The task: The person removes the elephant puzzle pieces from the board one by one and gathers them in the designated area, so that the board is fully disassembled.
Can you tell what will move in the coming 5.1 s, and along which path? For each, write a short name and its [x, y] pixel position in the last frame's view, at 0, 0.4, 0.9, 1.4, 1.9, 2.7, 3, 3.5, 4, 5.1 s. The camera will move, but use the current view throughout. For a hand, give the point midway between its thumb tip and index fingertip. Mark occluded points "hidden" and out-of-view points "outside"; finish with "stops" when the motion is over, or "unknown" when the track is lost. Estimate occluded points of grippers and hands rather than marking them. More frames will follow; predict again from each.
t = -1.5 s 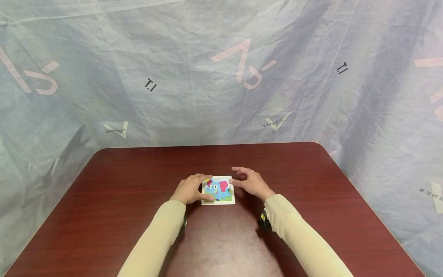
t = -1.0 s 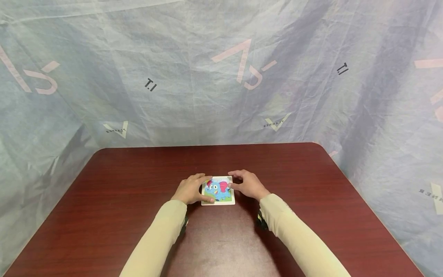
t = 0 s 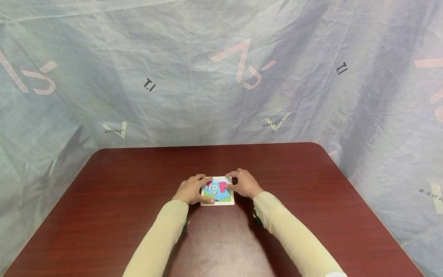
pink and pale blue corner puzzle piece: [226, 182] [225, 182] [226, 182] [226, 182] [225, 182] [227, 182] [228, 181] [228, 182] [230, 180] [245, 180]
right hand: [228, 183] [228, 184] [228, 184] [229, 183] [229, 183] [231, 184] [231, 183] [231, 184] [234, 181] [251, 181]

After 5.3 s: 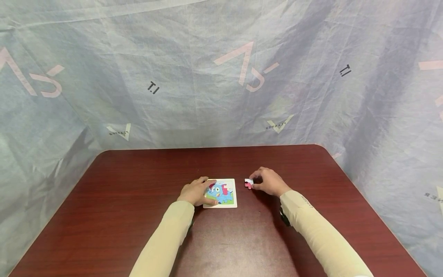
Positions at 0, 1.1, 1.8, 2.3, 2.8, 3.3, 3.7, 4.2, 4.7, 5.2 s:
right hand: [254, 184] [244, 184] [235, 190] [233, 192] stops

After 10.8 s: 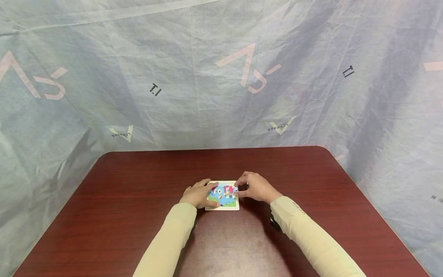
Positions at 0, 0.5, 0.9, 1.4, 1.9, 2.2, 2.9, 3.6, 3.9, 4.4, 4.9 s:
pink and blue edge puzzle piece: [233, 189] [244, 183] [254, 181] [263, 183] stops
right hand: [238, 192] [249, 185] [260, 183] [269, 184] [270, 186] [270, 186] [268, 186] [251, 191] [244, 194] [236, 198] [233, 203]

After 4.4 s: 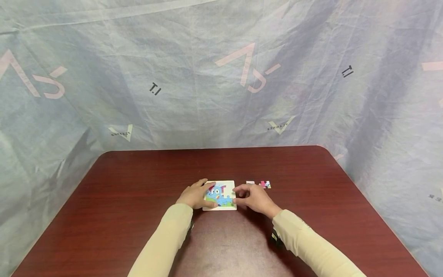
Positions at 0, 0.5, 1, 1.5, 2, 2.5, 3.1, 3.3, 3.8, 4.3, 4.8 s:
blue and green corner puzzle piece: [228, 202] [228, 202] [229, 201] [228, 201] [229, 201] [228, 201] [230, 204] [229, 203] [238, 197] [252, 190] [267, 184]
right hand: [235, 197] [233, 202] [233, 203] [232, 203] [232, 204] [233, 204] [233, 206] [234, 207] [243, 200] [256, 192] [272, 187]

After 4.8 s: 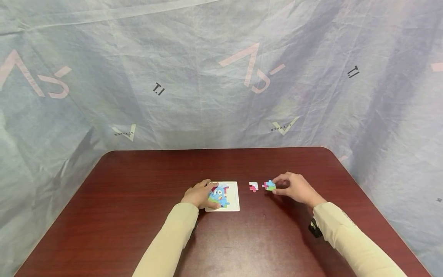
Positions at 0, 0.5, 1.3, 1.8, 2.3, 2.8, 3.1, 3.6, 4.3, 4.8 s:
blue and green corner puzzle piece: [271, 185] [279, 184] [282, 186] stops
right hand: [275, 188] [283, 186] [286, 188] [285, 187] [275, 183] [263, 183] [254, 184] [239, 188] [231, 188] [229, 191]

